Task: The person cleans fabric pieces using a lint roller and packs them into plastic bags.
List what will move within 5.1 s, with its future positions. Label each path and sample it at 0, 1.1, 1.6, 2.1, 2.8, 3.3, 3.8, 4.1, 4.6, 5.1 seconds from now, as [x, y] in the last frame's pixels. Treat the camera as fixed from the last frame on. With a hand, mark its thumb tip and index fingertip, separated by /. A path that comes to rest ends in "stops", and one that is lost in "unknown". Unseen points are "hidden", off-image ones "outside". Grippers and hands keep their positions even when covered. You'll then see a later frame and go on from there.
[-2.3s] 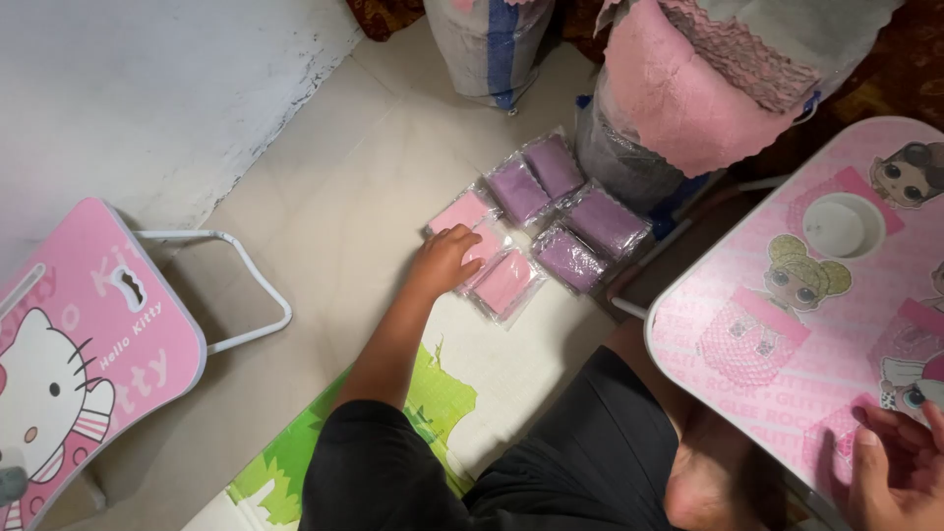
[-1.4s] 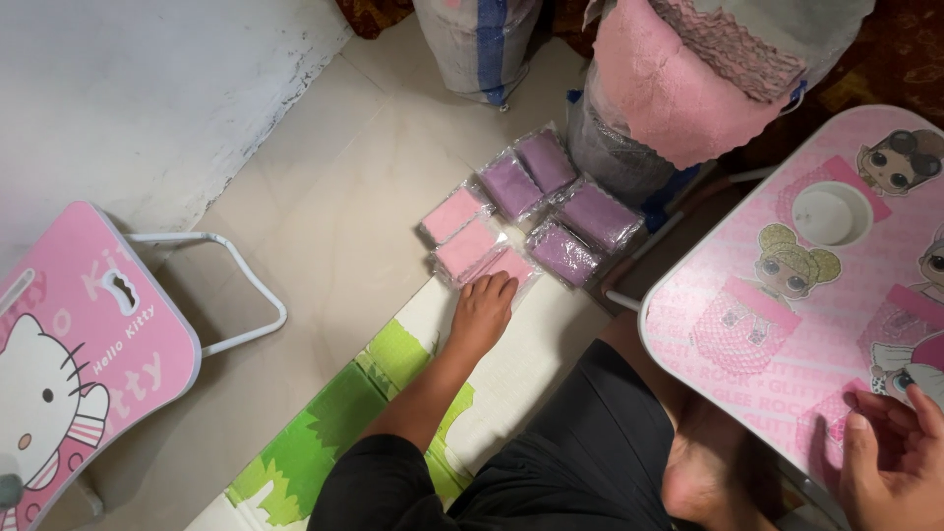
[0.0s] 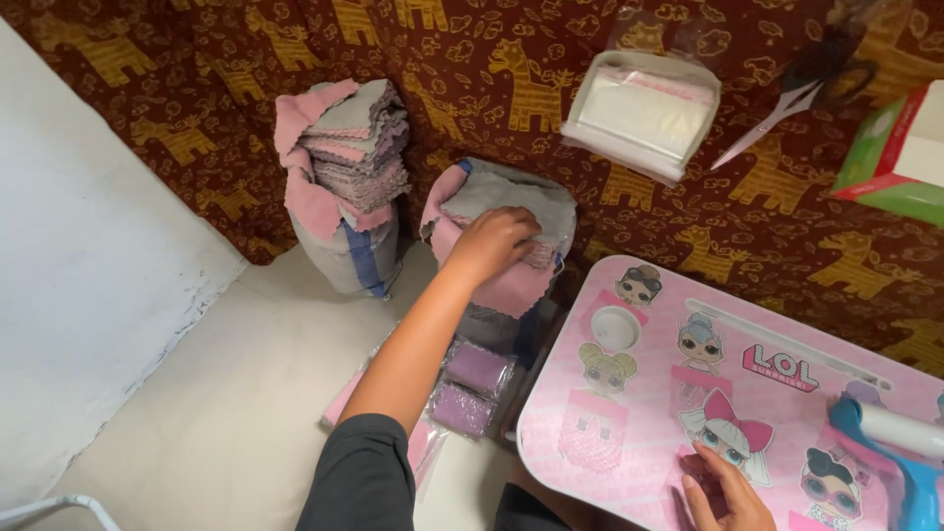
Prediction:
pink and grey fabric piece: [509, 207] [511, 203] [511, 202] [510, 201] [510, 203] [501, 196] [497, 137] [655, 307] [772, 368] [742, 431]
left hand: [531, 248]/[536, 234] [522, 250]/[528, 240] [522, 249]/[527, 246] [521, 241]/[530, 240] [524, 240]/[525, 239] [510, 207]/[520, 206] [480, 128]/[478, 121] [606, 311]/[612, 299] [741, 330]/[755, 310] [664, 442]/[689, 435]
right hand: [686, 489]/[696, 453] [677, 488]/[687, 452] [676, 489]/[685, 453] [675, 490]/[685, 455] [676, 489]/[685, 453] [674, 487]/[682, 451] [670, 477]/[677, 442] [673, 466]/[689, 416] [837, 399]/[829, 379] [801, 530]/[781, 491]

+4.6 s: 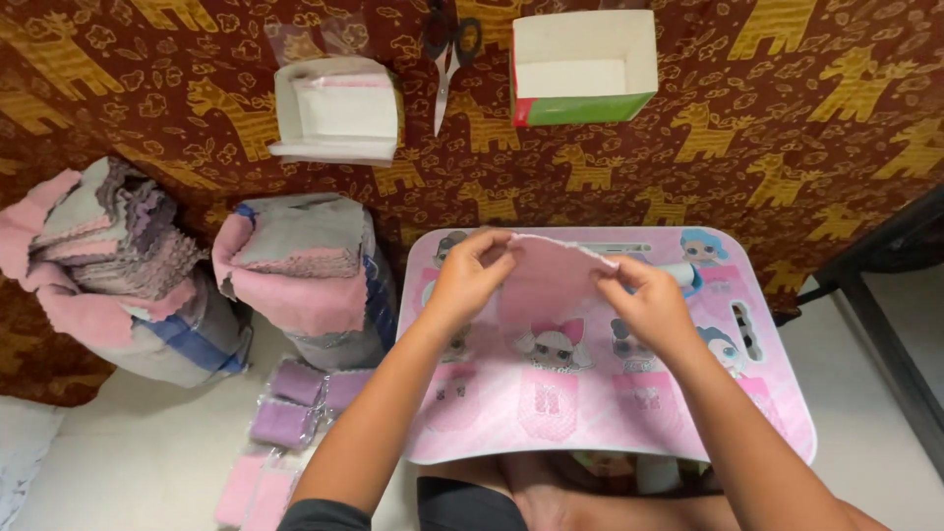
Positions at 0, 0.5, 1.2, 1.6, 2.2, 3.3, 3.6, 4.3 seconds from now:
blue lint roller: [680, 279] [680, 279] [612, 312] [571, 284] [605, 382] [562, 306] [592, 417] [570, 283]
pink and grey fabric piece: [553, 280] [567, 338] [570, 344] [554, 346] [567, 332] [558, 347] [565, 336] [559, 339]
left hand: [517, 262]/[519, 241] [508, 381]/[524, 365] [533, 355]/[522, 299] [534, 358]/[521, 305] [534, 357]/[522, 304] [501, 323]/[508, 301] [526, 344]/[523, 306] [531, 347]/[519, 304]
right hand: [600, 281]/[590, 269] [635, 390]/[611, 369] [623, 369]/[624, 328] [580, 331]/[579, 290] [620, 449]/[615, 395] [571, 353]/[566, 317] [617, 492]/[605, 436] [589, 324]/[581, 286]

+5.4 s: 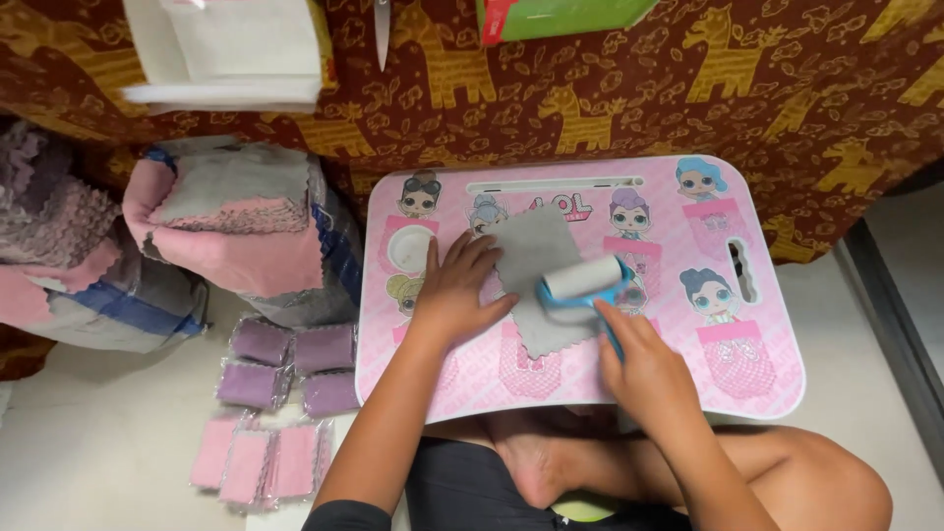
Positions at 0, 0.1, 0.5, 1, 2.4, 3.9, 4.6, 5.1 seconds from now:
blue lint roller: [588, 292] [572, 255] [600, 220] [655, 246] [661, 254] [652, 244] [603, 237] [599, 300]
pink and grey fabric piece: [541, 276] [545, 286] [551, 283] [544, 279] [539, 278] [544, 256] stops
left hand: [515, 300]/[497, 251] [518, 301]/[503, 255] [513, 297]/[508, 256] [532, 367]/[522, 337] [503, 276]/[500, 267] [511, 284]/[515, 270] [517, 294]/[520, 254] [516, 298]/[523, 256]
right hand: [605, 345]/[600, 303] [590, 301]/[581, 266] [606, 272]/[609, 232] [633, 298]/[667, 254] [574, 262]/[570, 254] [637, 294]/[671, 260] [610, 303]/[613, 257] [622, 364]/[609, 318]

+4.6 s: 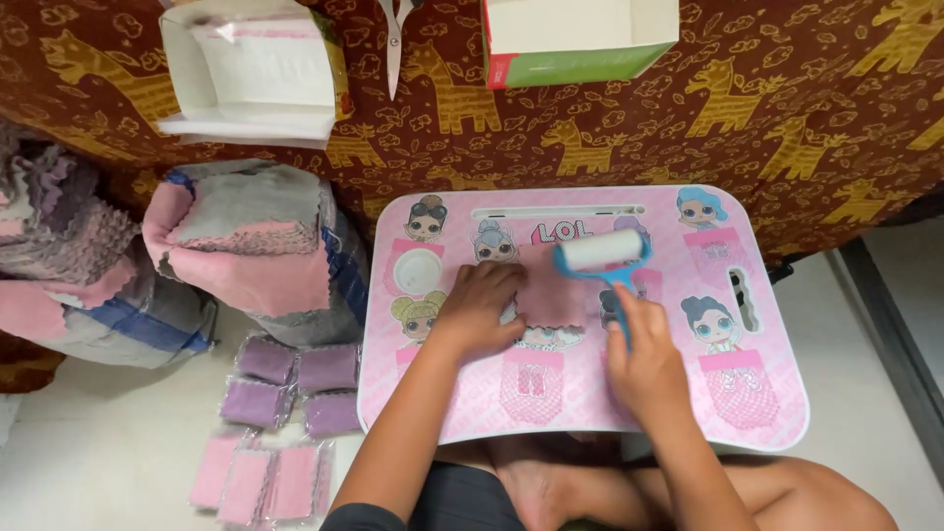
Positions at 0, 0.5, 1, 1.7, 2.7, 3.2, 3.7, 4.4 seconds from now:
blue lint roller: [608, 265] [603, 329] [570, 257] [571, 326] [552, 248] [577, 289] [580, 281] [568, 249]
left hand: [521, 321]/[525, 280] [520, 325]/[527, 282] [519, 326]/[523, 283] [495, 295]/[506, 272] [519, 324]/[511, 271] [518, 326]/[512, 270] [519, 326]/[522, 274] [517, 326]/[516, 261]
right hand: [614, 332]/[618, 287] [626, 395]/[613, 348] [587, 309]/[577, 273] [597, 386]/[583, 337] [570, 290]/[560, 260] [591, 343]/[585, 305] [592, 333]/[583, 294] [579, 292]/[575, 262]

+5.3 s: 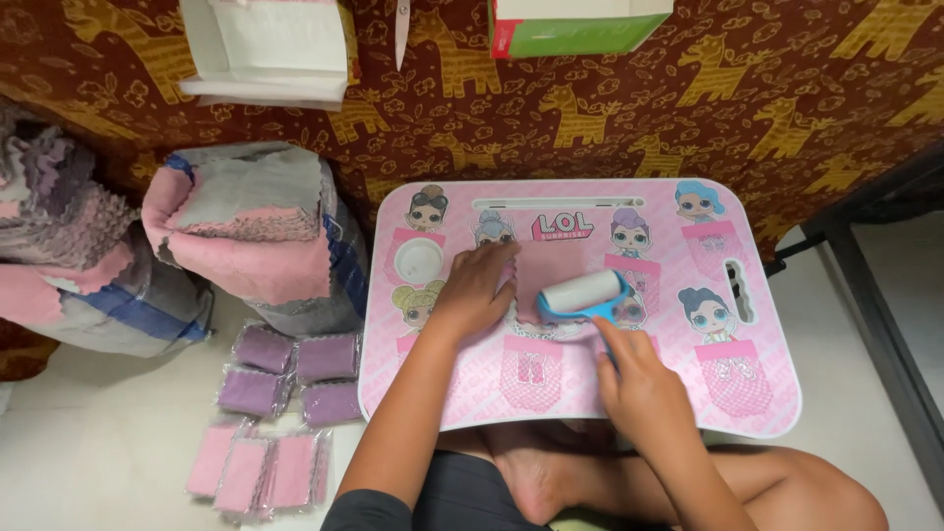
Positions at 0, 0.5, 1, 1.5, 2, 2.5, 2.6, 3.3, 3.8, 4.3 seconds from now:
blue lint roller: [587, 305] [579, 235] [640, 250] [645, 250] [645, 250] [645, 250] [645, 250] [645, 250] [645, 250] [626, 252]
left hand: [511, 286]/[516, 247] [520, 299]/[515, 243] [517, 324]/[521, 309] [518, 311]/[528, 309] [525, 330]/[523, 320] [527, 285]/[520, 278] [521, 281]/[515, 280] [517, 277]/[528, 266] [530, 308]/[535, 291] [528, 313]/[531, 304]
right hand: [604, 365]/[597, 318] [592, 289]/[591, 252] [623, 298]/[648, 264] [561, 337]/[563, 306] [580, 320]/[571, 310] [576, 289]/[581, 270] [575, 289]/[582, 270] [572, 275]/[583, 255] [550, 311]/[547, 296] [623, 309]/[629, 268]

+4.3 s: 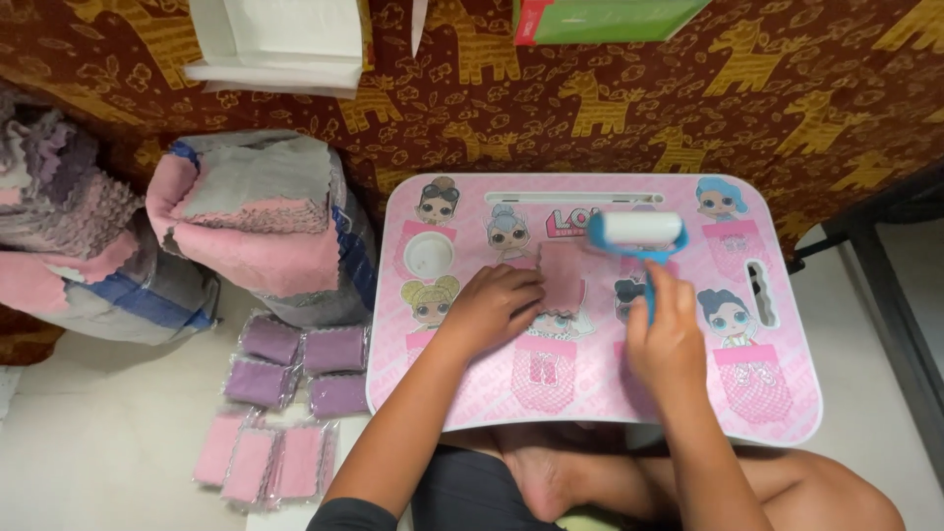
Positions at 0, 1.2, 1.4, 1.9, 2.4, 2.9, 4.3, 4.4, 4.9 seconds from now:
blue lint roller: [643, 246] [586, 277] [582, 261] [652, 299] [684, 284] [686, 285] [608, 310] [610, 314] [587, 241]
pink and grey fabric piece: [561, 277] [559, 292] [558, 286] [560, 275] [555, 287] [581, 237] [571, 274] stops
left hand: [540, 308]/[543, 299] [531, 315]/[531, 270] [520, 293]/[532, 270] [539, 289]/[544, 264] [535, 268]/[540, 255] [549, 258]/[576, 244] [542, 325]/[545, 306] [542, 326]/[548, 297] [547, 322]/[551, 299]
right hand: [639, 305]/[646, 263] [594, 332]/[584, 294] [584, 313]/[576, 273] [653, 366]/[658, 321] [674, 343]/[690, 306] [673, 344]/[691, 308] [619, 373]/[612, 323] [620, 380]/[613, 329] [597, 290]/[590, 253]

